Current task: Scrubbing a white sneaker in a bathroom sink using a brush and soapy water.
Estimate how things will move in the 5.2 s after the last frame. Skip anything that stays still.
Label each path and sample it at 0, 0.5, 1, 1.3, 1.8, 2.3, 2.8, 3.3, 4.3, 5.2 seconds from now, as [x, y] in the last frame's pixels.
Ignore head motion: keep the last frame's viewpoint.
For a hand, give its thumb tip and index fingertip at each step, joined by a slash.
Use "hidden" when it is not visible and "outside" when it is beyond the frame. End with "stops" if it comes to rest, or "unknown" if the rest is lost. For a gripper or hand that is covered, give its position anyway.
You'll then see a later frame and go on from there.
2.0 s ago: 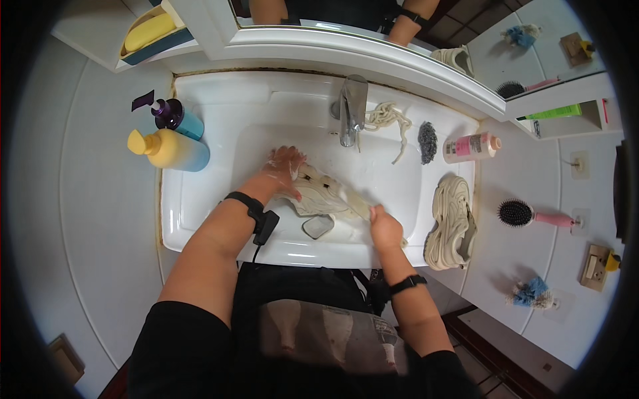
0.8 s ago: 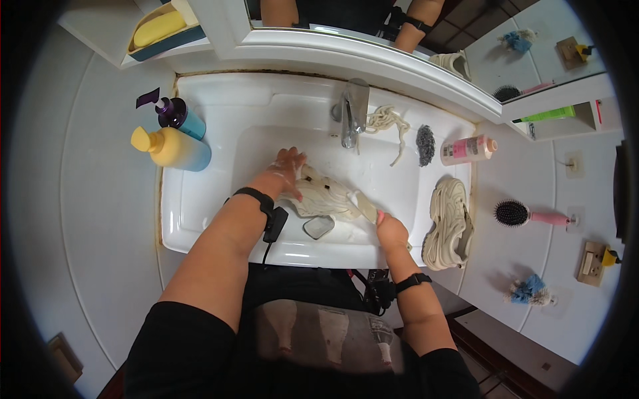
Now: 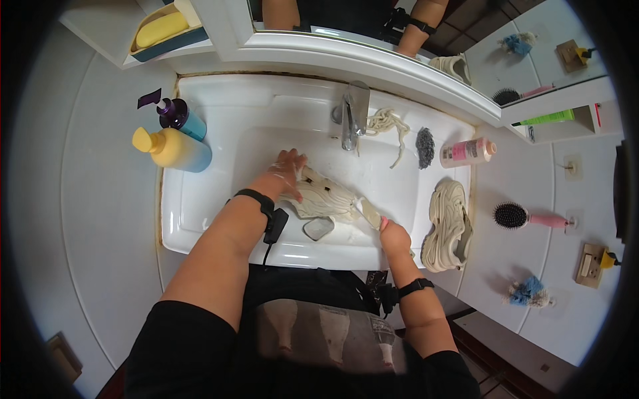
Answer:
beige long-handled scrub brush: [376, 218] [351, 196] [335, 185] [374, 213] [338, 186] [349, 196] [379, 219] [345, 195] [347, 200] [324, 182]
left hand: [298, 200]/[303, 161] [298, 200]/[303, 160] [300, 202]/[305, 160] [298, 201]/[303, 160] [300, 201]/[305, 161] [299, 200]/[304, 161] [299, 200]/[304, 162] [301, 199]/[305, 162] [310, 199]/[287, 151] [292, 182]/[291, 174]
right hand: [384, 217]/[386, 228] [360, 193]/[363, 206] [346, 181]/[350, 195] [382, 210]/[382, 222] [348, 183]/[352, 197] [357, 192]/[360, 205] [386, 215]/[388, 230] [354, 191]/[358, 204] [356, 220]/[350, 205] [334, 198]/[332, 191]

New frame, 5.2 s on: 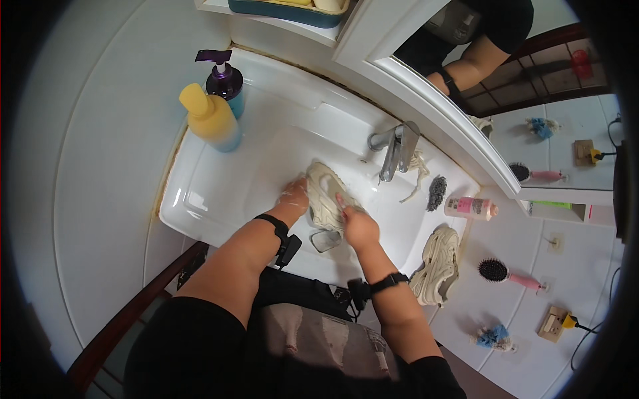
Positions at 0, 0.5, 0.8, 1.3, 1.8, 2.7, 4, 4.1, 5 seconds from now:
beige long-handled scrub brush: [339, 199] [350, 217] [323, 189] [350, 219] [341, 193] [354, 226] [346, 209] [357, 223] [354, 206]
right hand: [345, 217]/[343, 209] [355, 234]/[350, 220] [328, 204]/[328, 200] [352, 239]/[350, 226] [345, 205]/[341, 196] [356, 244]/[355, 228] [348, 224]/[347, 208] [357, 240]/[356, 224] [353, 223]/[353, 206]

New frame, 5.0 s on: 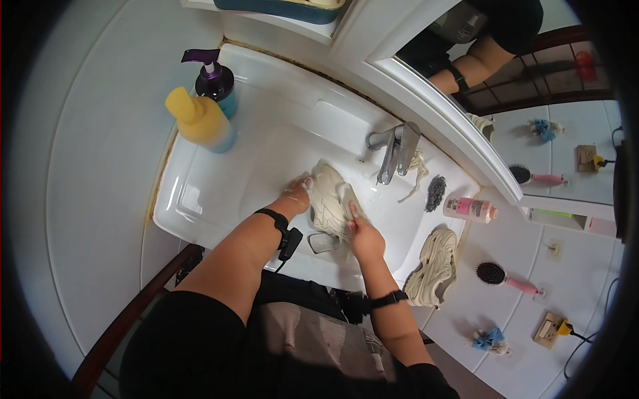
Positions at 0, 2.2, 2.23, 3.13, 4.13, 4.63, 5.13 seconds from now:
off-white sneaker: [332, 201] [337, 203] [336, 202] [341, 203] [333, 199] [333, 198] [348, 196]
beige long-handled scrub brush: [352, 206] [345, 221] [340, 217] [324, 217] [358, 220] [354, 212] [387, 231]
left hand: [306, 194]/[309, 182] [311, 191]/[313, 180] [310, 191]/[312, 180] [310, 198]/[313, 181] [307, 202]/[307, 187] [321, 190]/[320, 190] [350, 200]/[341, 182]
right hand: [351, 224]/[352, 207] [350, 241]/[348, 226] [345, 234]/[343, 221] [333, 233]/[331, 224] [357, 233]/[359, 218] [352, 228]/[355, 212] [384, 250]/[392, 232]

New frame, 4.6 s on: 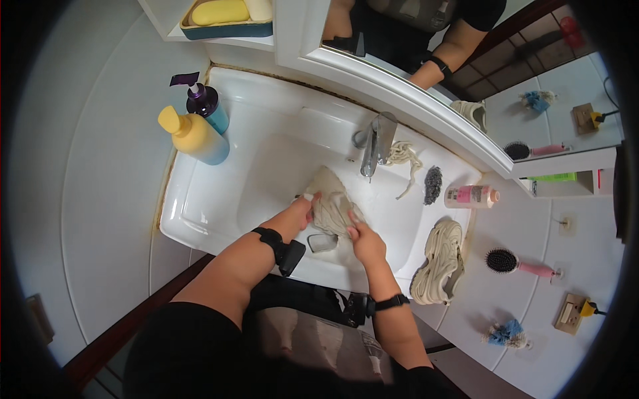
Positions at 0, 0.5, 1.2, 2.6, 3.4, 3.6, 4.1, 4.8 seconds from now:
off-white sneaker: [332, 202] [342, 197] [322, 214] [310, 214] [306, 212] [306, 213] [307, 215] [299, 201]
beige long-handled scrub brush: [350, 212] [382, 227] [359, 212] [350, 206] [346, 236] [348, 244] [350, 225] [339, 236]
left hand: [319, 195]/[319, 197] [344, 201]/[334, 184] [337, 236]/[329, 223] [340, 238]/[337, 224] [337, 237]/[331, 225] [334, 238]/[329, 226] [343, 229]/[333, 220] [333, 198]/[332, 191]
right hand: [349, 228]/[351, 213] [381, 246]/[388, 227] [362, 230]/[362, 212] [348, 218]/[348, 208] [349, 243]/[350, 227] [353, 255]/[352, 238] [349, 242]/[353, 226] [338, 238]/[340, 228]

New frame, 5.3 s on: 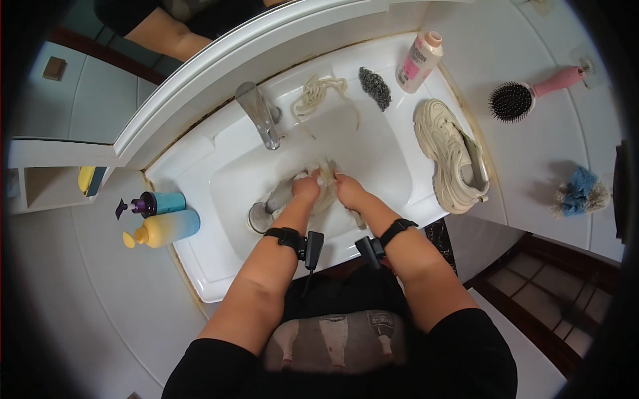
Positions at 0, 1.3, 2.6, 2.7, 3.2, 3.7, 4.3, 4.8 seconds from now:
off-white sneaker: [296, 195] [291, 194] [284, 197] [283, 197] [285, 196] [289, 195] [282, 210] [287, 212]
beige long-handled scrub brush: [336, 178] [332, 184] [329, 183] [333, 197] [312, 162] [317, 169] [305, 193] [346, 206]
left hand: [317, 179]/[317, 170] [320, 182]/[307, 175] [318, 181]/[312, 181] [315, 181]/[310, 182] [318, 182]/[312, 180] [321, 196]/[310, 193] [322, 225]/[316, 213] [326, 231]/[324, 220]
right hand: [336, 182]/[333, 171] [334, 187]/[334, 178] [329, 186]/[322, 172] [336, 205]/[329, 191] [318, 171]/[313, 162] [325, 171]/[318, 167] [321, 200]/[308, 191] [359, 212]/[345, 204]

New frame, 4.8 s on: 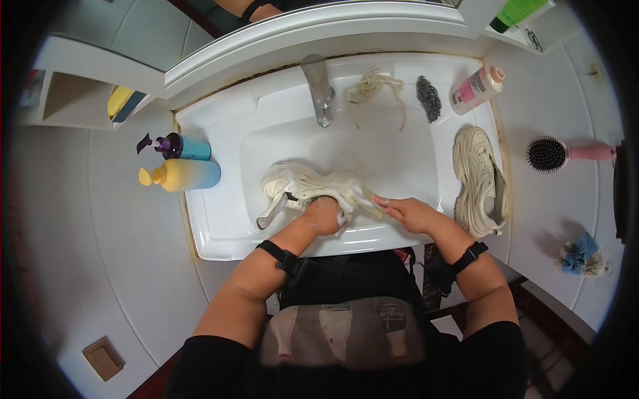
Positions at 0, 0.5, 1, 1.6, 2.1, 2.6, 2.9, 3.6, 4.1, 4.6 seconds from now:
beige long-handled scrub brush: [372, 200] [337, 188] [315, 186] [306, 206] [332, 208] [368, 206] [326, 214] [346, 210] [323, 186] [337, 176]
left hand: [344, 219]/[345, 208] [342, 230]/[350, 226] [340, 225]/[350, 218] [337, 234]/[342, 218] [342, 232]/[344, 218] [338, 234]/[341, 225] stops
right hand: [383, 210]/[371, 198] [350, 200]/[341, 191] [329, 198]/[318, 188] [323, 217]/[311, 206] [349, 220]/[337, 208] [380, 218]/[369, 205] [344, 225]/[332, 214] [361, 222]/[350, 209] [338, 199]/[328, 185] [352, 188]/[345, 175]

